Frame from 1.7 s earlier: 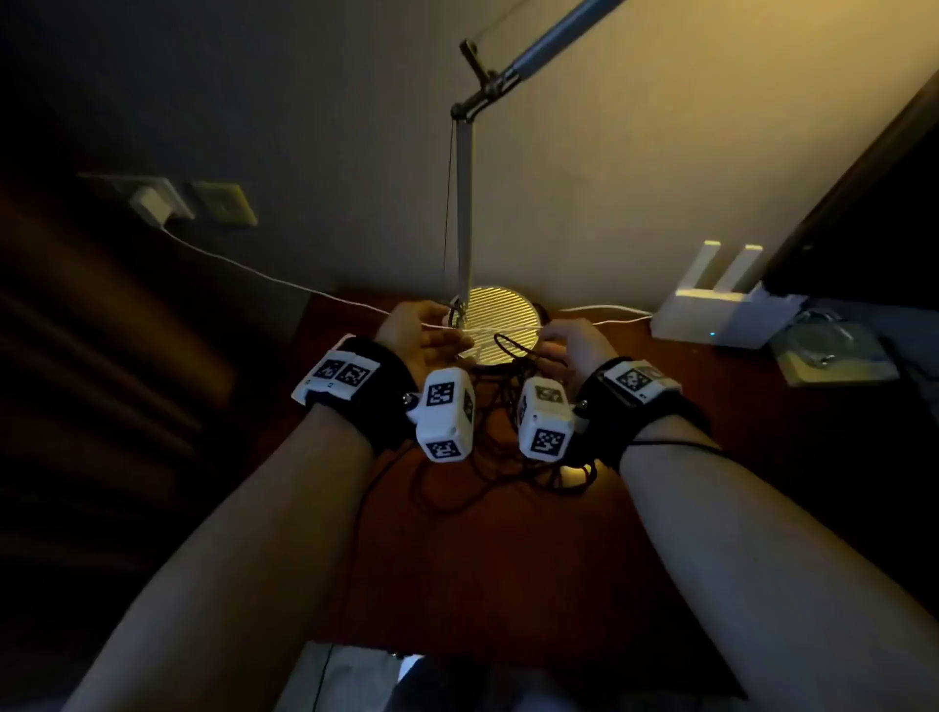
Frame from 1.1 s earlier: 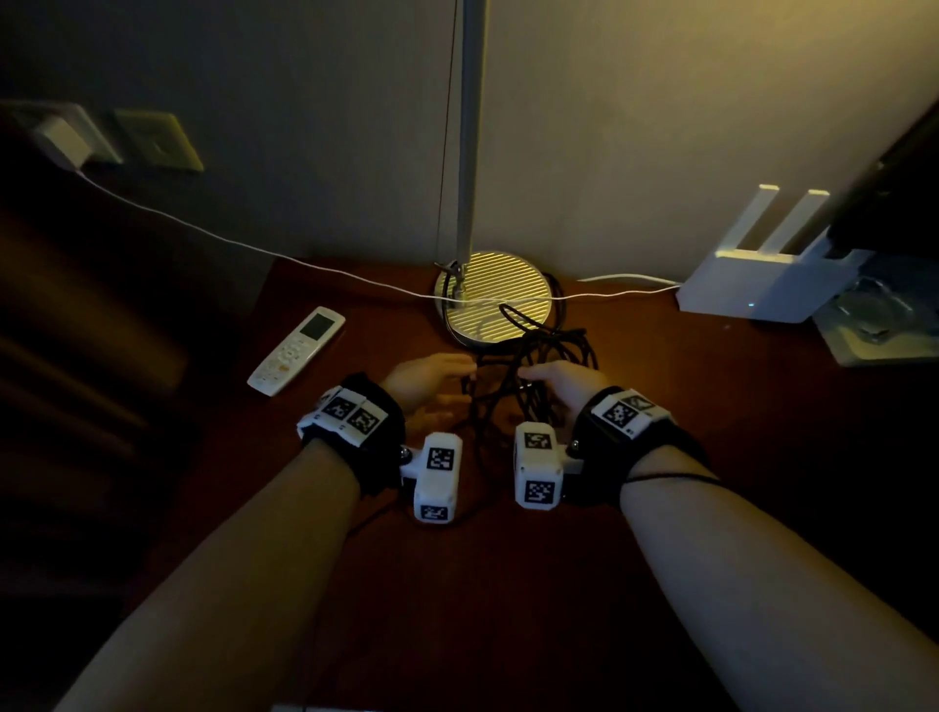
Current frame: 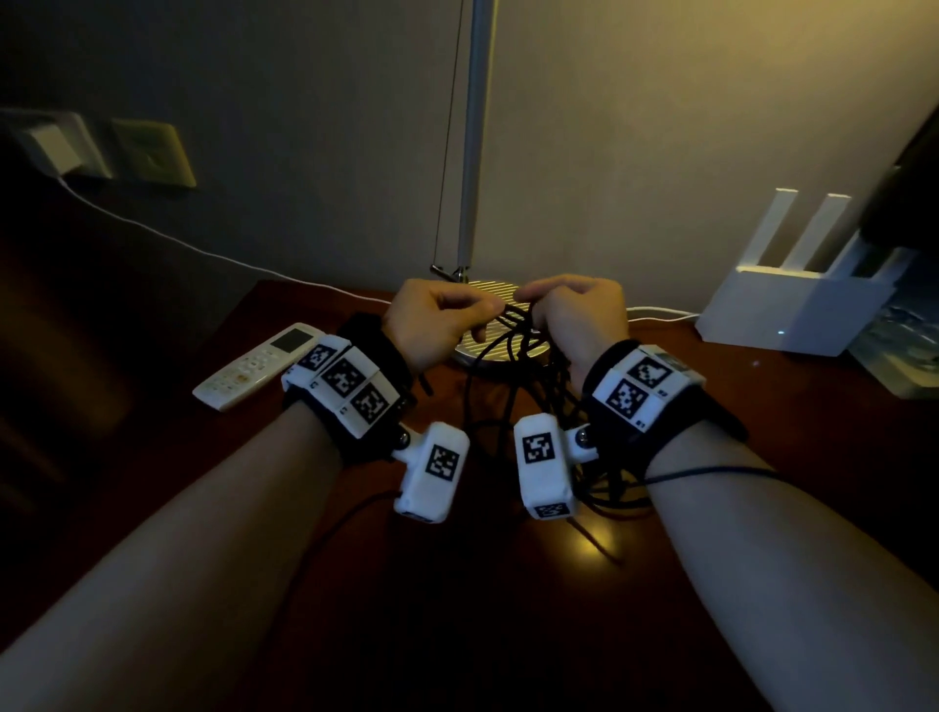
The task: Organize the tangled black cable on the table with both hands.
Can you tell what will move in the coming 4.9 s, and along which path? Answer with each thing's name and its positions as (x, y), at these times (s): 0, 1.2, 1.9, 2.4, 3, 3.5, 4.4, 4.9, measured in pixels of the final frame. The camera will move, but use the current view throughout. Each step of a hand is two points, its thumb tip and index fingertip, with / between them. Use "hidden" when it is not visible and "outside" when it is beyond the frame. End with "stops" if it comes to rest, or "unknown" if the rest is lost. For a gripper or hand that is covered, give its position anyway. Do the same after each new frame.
tangled black cable: (516, 367) (516, 668) outside (485, 601) (504, 578) (481, 601) (487, 596) (503, 640)
left hand: (500, 301)/(507, 309) (488, 366)/(485, 395) (473, 361)/(498, 325) (472, 474)/(412, 404) (455, 521)/(420, 489) (438, 499)/(389, 512) (431, 460)/(424, 517) (496, 629)/(446, 511)
right hand: (540, 319)/(514, 295) (501, 501)/(500, 466) (462, 437)/(456, 415) (541, 372)/(525, 376) (609, 355)/(590, 387) (634, 292)/(593, 295) (571, 358)/(566, 376) (471, 441)/(513, 442)

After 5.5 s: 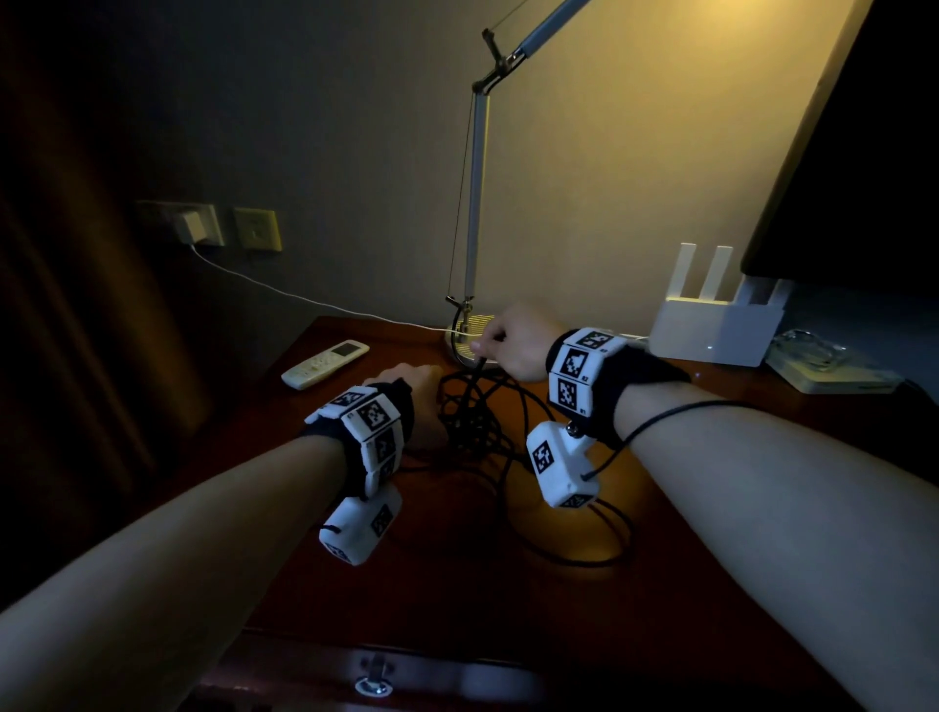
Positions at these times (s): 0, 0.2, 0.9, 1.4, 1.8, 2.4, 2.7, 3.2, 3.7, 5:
tangled black cable: (472, 418) (469, 415) (470, 417) (455, 392) (457, 374) (440, 388) (448, 391) (459, 402) (451, 407) (461, 405)
left hand: (457, 437)/(437, 401) (448, 425)/(437, 412) (458, 409)/(467, 367) (457, 383)/(448, 373) (457, 360)/(449, 355) (397, 364)/(366, 340) (425, 379)/(403, 331) (455, 364)/(447, 360) (441, 290)/(446, 304) (385, 258)/(383, 266)
right hand: (473, 338)/(479, 364) (481, 328)/(489, 353) (455, 356)/(455, 346) (469, 404)/(463, 391) (462, 374)/(476, 384) (549, 364)/(562, 355) (518, 334)/(529, 339) (519, 260)/(519, 286) (428, 340)/(432, 354) (477, 383)/(476, 385)

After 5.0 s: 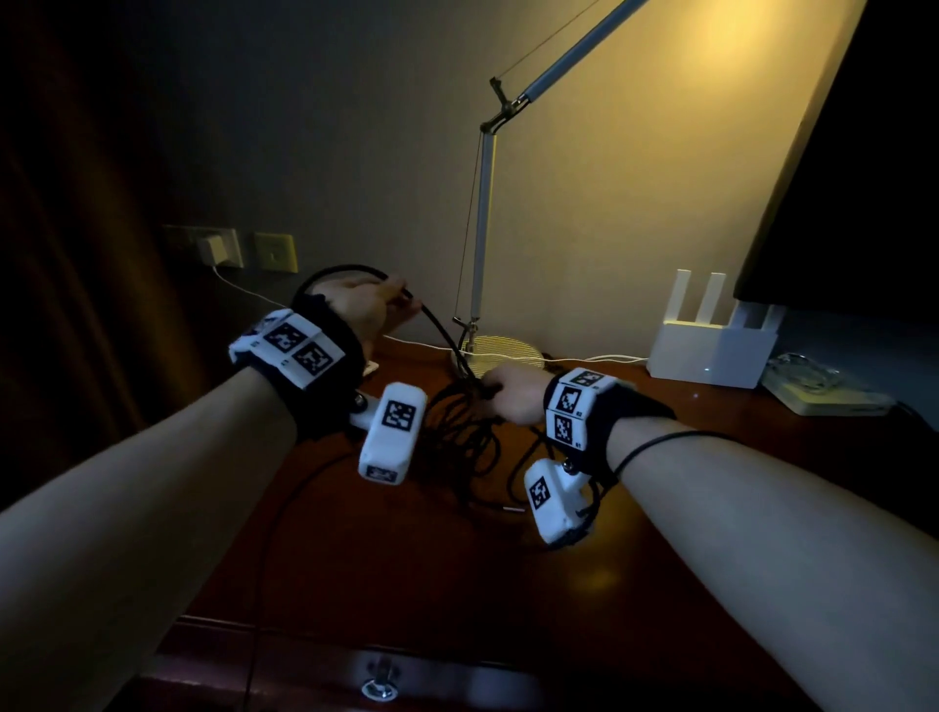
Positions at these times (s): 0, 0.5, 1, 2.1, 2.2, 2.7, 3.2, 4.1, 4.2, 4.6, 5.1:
tangled black cable: (467, 418) (472, 410) (478, 416) (472, 406) (474, 397) (460, 390) (473, 406) (466, 402) (467, 408) (468, 415) (461, 401)
left hand: (400, 281)/(398, 289) (464, 357)/(462, 374) (468, 363)/(467, 367) (472, 340)/(477, 348) (465, 336)/(472, 341) (440, 326)/(456, 345) (465, 352)/(473, 372) (411, 307)/(430, 326) (414, 316)/(427, 335) (468, 348)/(472, 335) (412, 298)/(417, 303)
right hand: (482, 398)/(481, 400) (481, 371)/(463, 370) (515, 318)/(527, 357) (485, 419)/(490, 386) (496, 449)/(489, 393) (493, 422)/(506, 371) (486, 384)/(481, 352) (481, 359)/(479, 358) (482, 353)/(478, 357) (489, 370)/(469, 366) (526, 399)/(510, 372)

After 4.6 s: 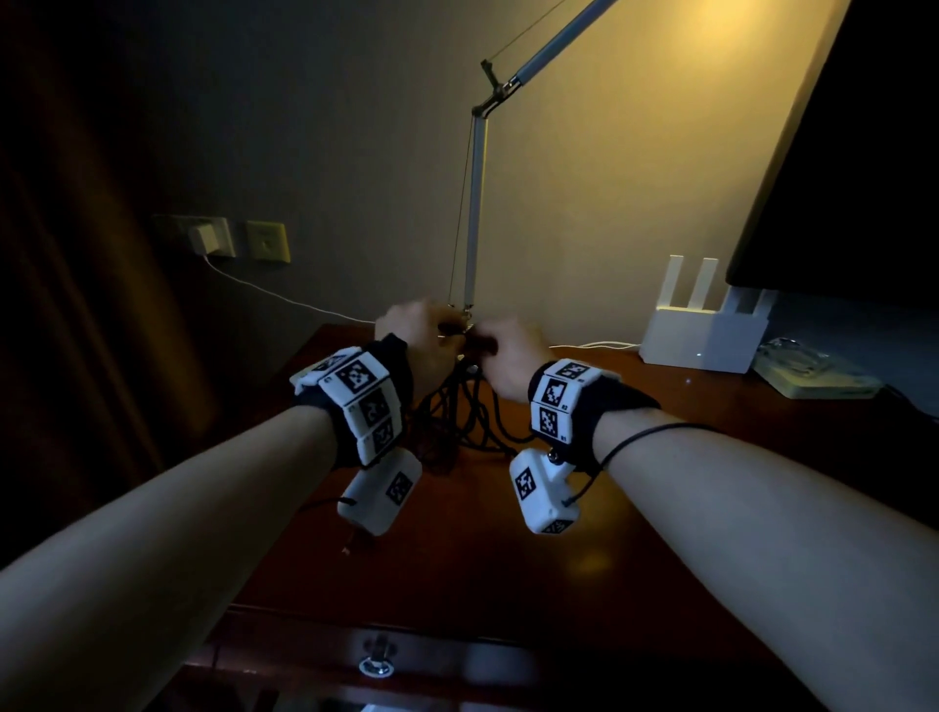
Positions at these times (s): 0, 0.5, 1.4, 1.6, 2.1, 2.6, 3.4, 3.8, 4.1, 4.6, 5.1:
tangled black cable: (461, 399) (453, 386) (454, 405) (457, 406) (453, 407) (441, 404) (430, 404) (421, 413) (420, 412) (439, 420) (445, 390)
left hand: (459, 332)/(464, 320) (402, 282)/(408, 288) (413, 303)/(422, 308) (429, 321)/(440, 309) (431, 341)/(443, 345) (421, 330)/(433, 331) (375, 338)/(387, 346) (393, 344)/(401, 351) (359, 320)/(369, 323) (435, 374)/(432, 375) (344, 308)/(355, 315)
right hand: (481, 355)/(461, 350) (518, 383)/(502, 357) (474, 365)/(470, 354) (488, 367)/(476, 359) (470, 400)/(478, 360) (458, 370)/(469, 346) (502, 372)/(499, 373) (433, 434)/(438, 398) (439, 409)/(440, 366) (458, 381)/(447, 376) (459, 414)/(464, 362)

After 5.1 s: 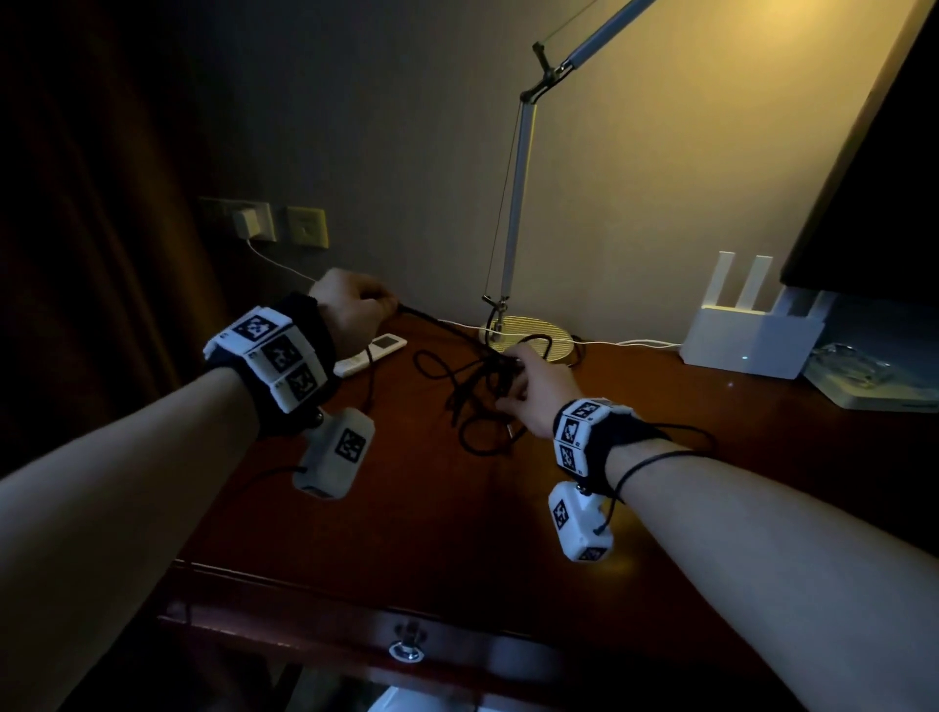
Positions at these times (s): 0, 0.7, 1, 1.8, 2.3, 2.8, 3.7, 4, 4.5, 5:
tangled black cable: (484, 382) (488, 397) (499, 390) (501, 406) (520, 394) (522, 404) (519, 385) (521, 403) (520, 411) (538, 414)
left hand: (388, 295)/(399, 302) (475, 376)/(472, 373) (427, 363)/(431, 358) (484, 384)/(484, 371) (434, 335)/(430, 346) (506, 392)/(494, 384) (469, 295)/(484, 293) (450, 310)/(471, 296) (519, 343)/(517, 349) (439, 327)/(452, 307)
right hand: (496, 406)/(503, 354) (484, 399)/(489, 364) (510, 401)/(520, 365) (512, 391)/(511, 385) (536, 398)/(529, 364) (528, 384)/(511, 373) (522, 385)/(549, 348) (539, 364)/(542, 370) (522, 388)/(519, 389) (545, 378)/(545, 390)

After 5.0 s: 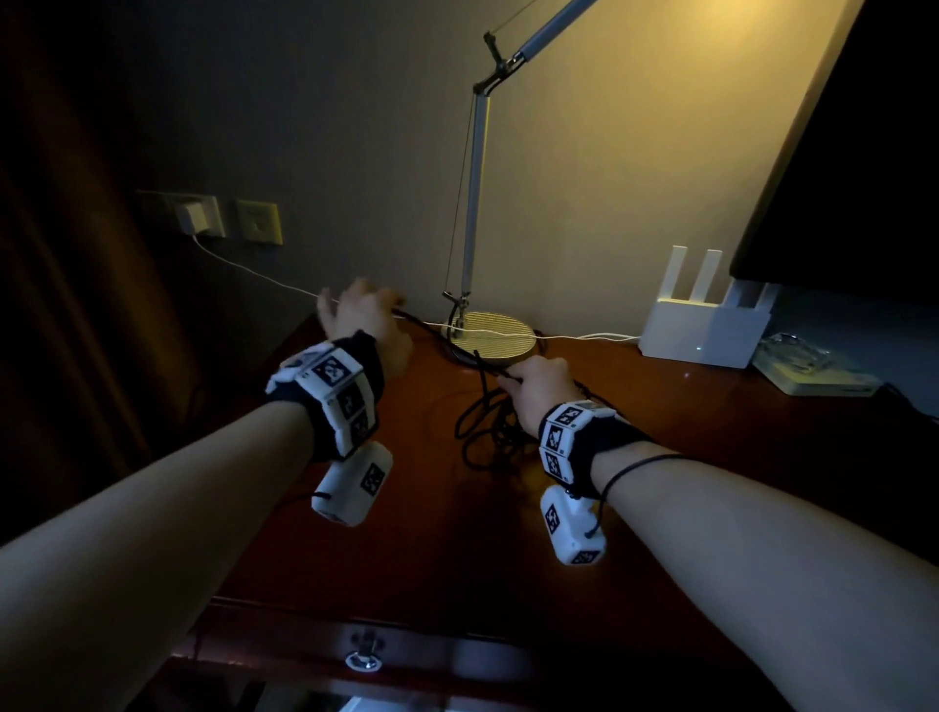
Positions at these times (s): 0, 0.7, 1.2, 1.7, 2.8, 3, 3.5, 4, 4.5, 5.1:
tangled black cable: (496, 411) (497, 410) (486, 407) (506, 412) (493, 397) (481, 397) (494, 384) (488, 388) (501, 382) (498, 385)
left hand: (391, 325)/(405, 303) (395, 307)/(400, 312) (469, 363)/(476, 364) (398, 323)/(401, 328) (494, 367)/(498, 357) (475, 383)/(476, 369) (424, 317)/(426, 326) (484, 357)/(482, 361) (464, 320)/(466, 323) (464, 345)/(465, 344)
right hand: (502, 375)/(503, 387) (499, 375)/(505, 376) (503, 380)/(499, 379) (516, 386)/(521, 382) (503, 376)/(499, 372) (490, 387)/(485, 370) (493, 380)/(503, 362) (498, 381)/(495, 360) (500, 388)/(512, 355) (498, 384)/(508, 377)

